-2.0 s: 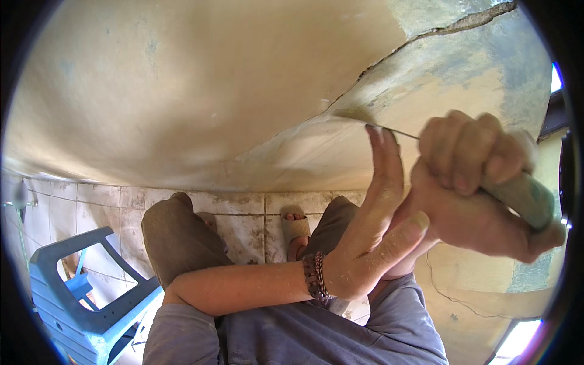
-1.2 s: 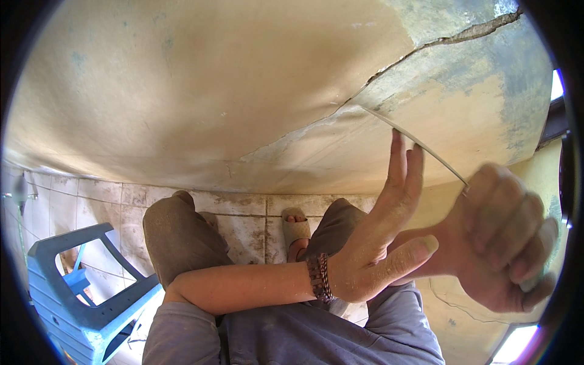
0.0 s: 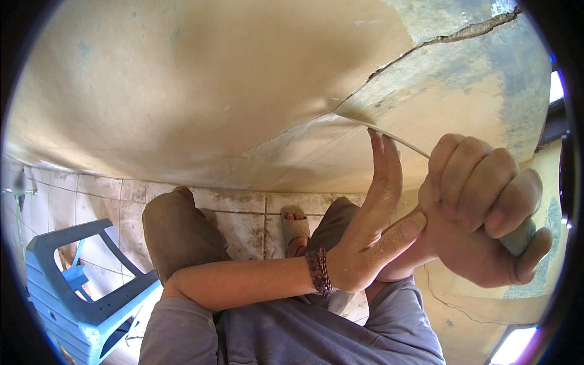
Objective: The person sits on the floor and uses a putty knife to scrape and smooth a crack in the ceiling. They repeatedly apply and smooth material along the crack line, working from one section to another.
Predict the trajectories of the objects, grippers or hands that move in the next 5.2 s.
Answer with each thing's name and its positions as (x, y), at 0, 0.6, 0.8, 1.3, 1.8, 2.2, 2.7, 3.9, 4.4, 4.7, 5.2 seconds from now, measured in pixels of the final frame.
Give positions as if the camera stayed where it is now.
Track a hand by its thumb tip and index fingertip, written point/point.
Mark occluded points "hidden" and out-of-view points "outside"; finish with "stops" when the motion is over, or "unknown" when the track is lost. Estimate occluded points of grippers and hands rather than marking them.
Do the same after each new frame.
metal putty knife with wooden handle: (422, 152) (420, 155) (440, 164) (427, 158) (425, 161) (374, 145) (389, 148) (341, 152) (353, 152) (369, 157) (381, 163)
left hand: (419, 223)/(389, 142) (416, 223)/(393, 147) (422, 233)/(403, 140) (418, 236)/(391, 142) (413, 226)/(375, 152) (398, 222)/(367, 150) (407, 225)/(363, 148) (414, 238)/(370, 150) (413, 240)/(374, 154) (414, 238)/(380, 148) (416, 239)/(372, 152)
right hand: (541, 254)/(497, 243) (538, 258)/(497, 245) (535, 283)/(502, 264) (541, 256)/(496, 243) (530, 241)/(477, 229) (526, 227)/(459, 218) (523, 224)/(462, 211) (498, 229)/(419, 222) (502, 245)/(428, 233) (507, 256)/(436, 240) (497, 249)/(424, 236)

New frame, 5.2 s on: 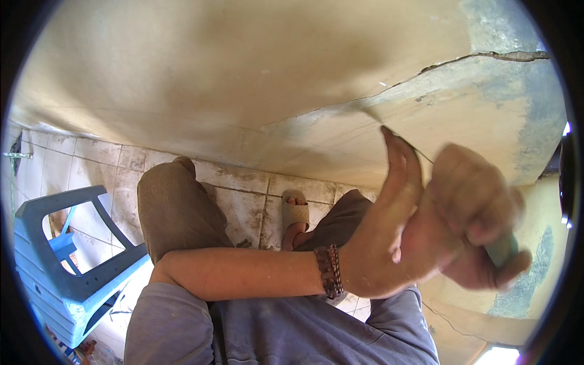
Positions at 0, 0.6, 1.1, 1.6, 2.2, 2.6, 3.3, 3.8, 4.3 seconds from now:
metal putty knife with wooden handle: (423, 156) (394, 143) (390, 154) (378, 159) (371, 155) (347, 149) (456, 156) (467, 153) (465, 156)
left hand: (443, 237)/(405, 144) (421, 204)/(375, 141) (411, 245)/(370, 143) (402, 242)/(363, 148) (397, 234)/(353, 147) (395, 233)/(349, 139) (434, 285)/(430, 141) (454, 298)/(455, 142) (449, 291)/(454, 142)
right hand: (521, 251)/(463, 232) (508, 190)/(449, 191) (474, 235)/(418, 230) (456, 236)/(409, 227) (448, 239)/(410, 225) (449, 226)/(406, 222) (543, 253)/(517, 254) (549, 250)/(529, 258) (550, 254)/(524, 261)

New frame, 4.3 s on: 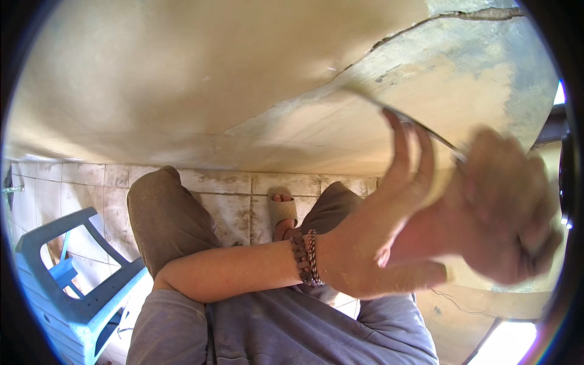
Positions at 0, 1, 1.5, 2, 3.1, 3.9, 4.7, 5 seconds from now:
metal putty knife with wooden handle: (438, 139) (469, 145) (455, 143) (454, 138) (469, 140) (447, 145) (434, 143) (433, 139)
left hand: (431, 290)/(424, 123) (432, 286)/(444, 133) (430, 277)/(438, 131) (429, 277)/(435, 138) (427, 269)/(444, 155) (420, 261)/(436, 158) (428, 258)/(404, 124) (424, 256)/(407, 125)
right hand: (549, 246)/(518, 256) (552, 249)/(527, 262) (553, 255)/(526, 264) (548, 234)/(525, 240) (549, 227)/(531, 236) (549, 225)/(520, 235) (535, 242)/(502, 244) (543, 243)/(511, 249)

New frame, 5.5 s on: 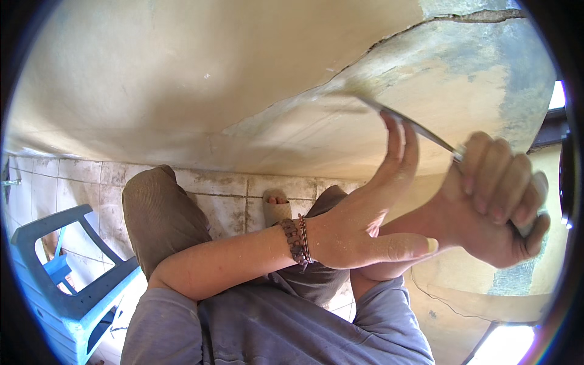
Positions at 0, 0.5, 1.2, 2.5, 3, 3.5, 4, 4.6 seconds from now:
metal putty knife with wooden handle: (433, 138) (449, 147) (417, 136) (420, 129) (376, 125) (363, 132) (363, 131) (430, 139)
right hand: (541, 230)/(515, 234) (536, 229)/(500, 235) (534, 263)/(499, 258) (542, 182)/(513, 191) (532, 176)/(498, 179) (515, 194)/(468, 200) (493, 160)/(441, 175) (533, 195)/(508, 201)

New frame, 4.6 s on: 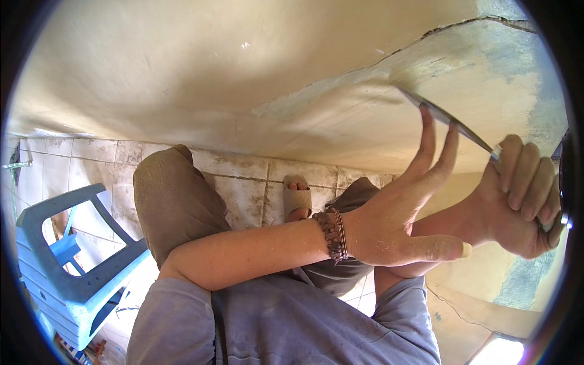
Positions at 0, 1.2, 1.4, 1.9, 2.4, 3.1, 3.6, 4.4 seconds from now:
metal putty knife with wooden handle: (473, 137) (495, 148) (474, 127) (442, 168) (353, 135) (319, 143) (301, 145) (286, 147)
left hand: (447, 259)/(425, 120) (451, 257)/(459, 137) (450, 242)/(456, 129) (417, 180)/(429, 176) (364, 141)/(354, 154) (336, 145)/(331, 163) (316, 147)/(315, 169) (303, 151)/(297, 171)
right hand: (558, 207)/(537, 209) (562, 203)/(546, 211) (553, 173)/(539, 184) (519, 207)/(508, 208) (337, 184)/(315, 174) (313, 179)/(298, 180) (297, 167)/(288, 168) (286, 167)/(284, 159)

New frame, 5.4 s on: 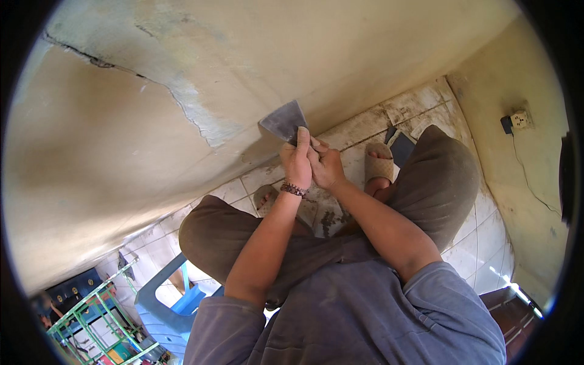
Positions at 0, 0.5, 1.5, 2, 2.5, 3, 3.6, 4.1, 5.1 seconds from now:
left hand: (304, 127)/(318, 148) (306, 126)/(318, 147) (311, 129)/(323, 148) (312, 131)/(323, 147) (299, 131)/(307, 136) (302, 130)/(307, 134) (303, 128)/(309, 134) stops
right hand: (305, 149)/(304, 137) (307, 148)/(307, 137) (310, 151)/(312, 142) (310, 151)/(313, 143) (300, 153)/(306, 157) (298, 150)/(303, 148) stops

